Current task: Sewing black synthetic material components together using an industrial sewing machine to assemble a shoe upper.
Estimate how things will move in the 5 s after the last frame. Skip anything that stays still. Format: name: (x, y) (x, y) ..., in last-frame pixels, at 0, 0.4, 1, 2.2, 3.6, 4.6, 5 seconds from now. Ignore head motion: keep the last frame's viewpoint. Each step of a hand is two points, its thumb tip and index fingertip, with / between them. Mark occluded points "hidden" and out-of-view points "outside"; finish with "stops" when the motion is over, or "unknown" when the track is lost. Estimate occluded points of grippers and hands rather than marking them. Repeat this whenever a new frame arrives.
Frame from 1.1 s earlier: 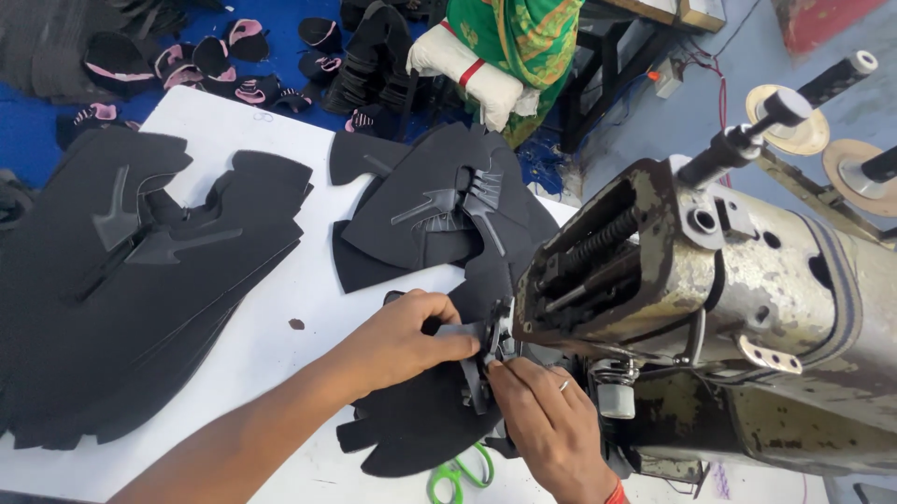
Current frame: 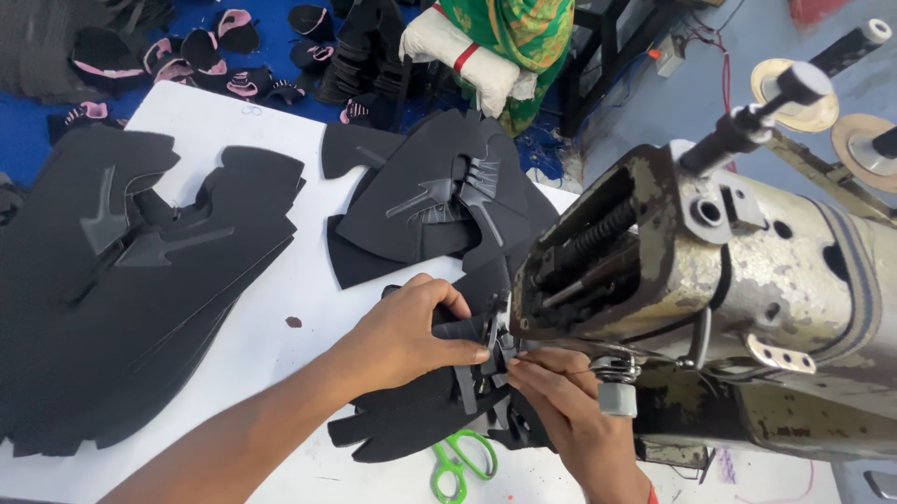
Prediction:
black shoe upper with grey overlays: (455, 361) (461, 349) (472, 348) (477, 326) (474, 319) (481, 313) (482, 308)
left hand: (485, 360)/(458, 324) (490, 370)/(458, 323) (492, 362)/(459, 309) (487, 360)/(485, 282) (470, 334)/(468, 308) (478, 332)/(475, 316) (473, 321)/(470, 304)
right hand: (517, 384)/(520, 363) (519, 390)/(501, 363) (538, 380)/(517, 355) (506, 401)/(501, 376) (545, 382)/(515, 338) (544, 375)/(515, 333) (545, 392)/(519, 343)

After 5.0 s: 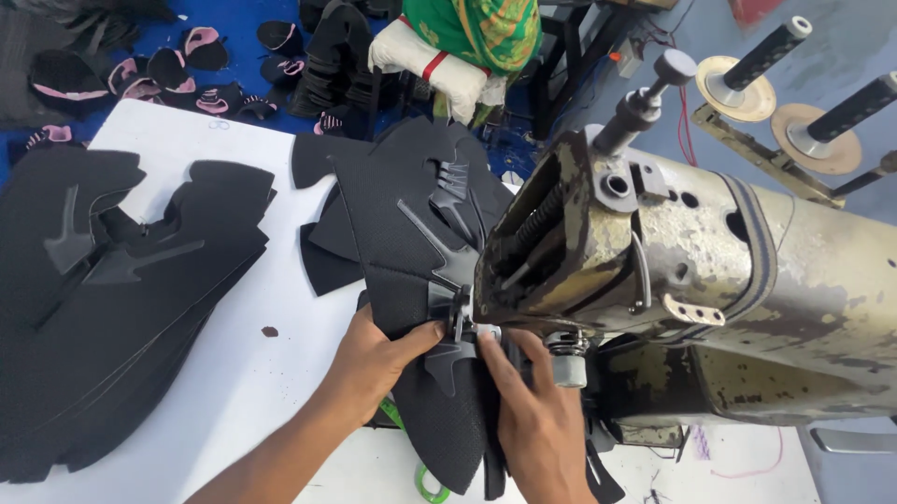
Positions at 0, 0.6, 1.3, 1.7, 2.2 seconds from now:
black shoe upper with grey overlays: (446, 311) (429, 337) (433, 342) (458, 329) (452, 323)
left hand: (437, 324)/(436, 308) (450, 376)/(444, 357) (446, 361)/(452, 361) (437, 322)/(436, 308) (438, 316)/(450, 294)
right hand: (510, 389)/(482, 343) (590, 363)/(606, 329) (590, 354)/(587, 318) (528, 429)/(542, 403) (532, 423)/(535, 392)

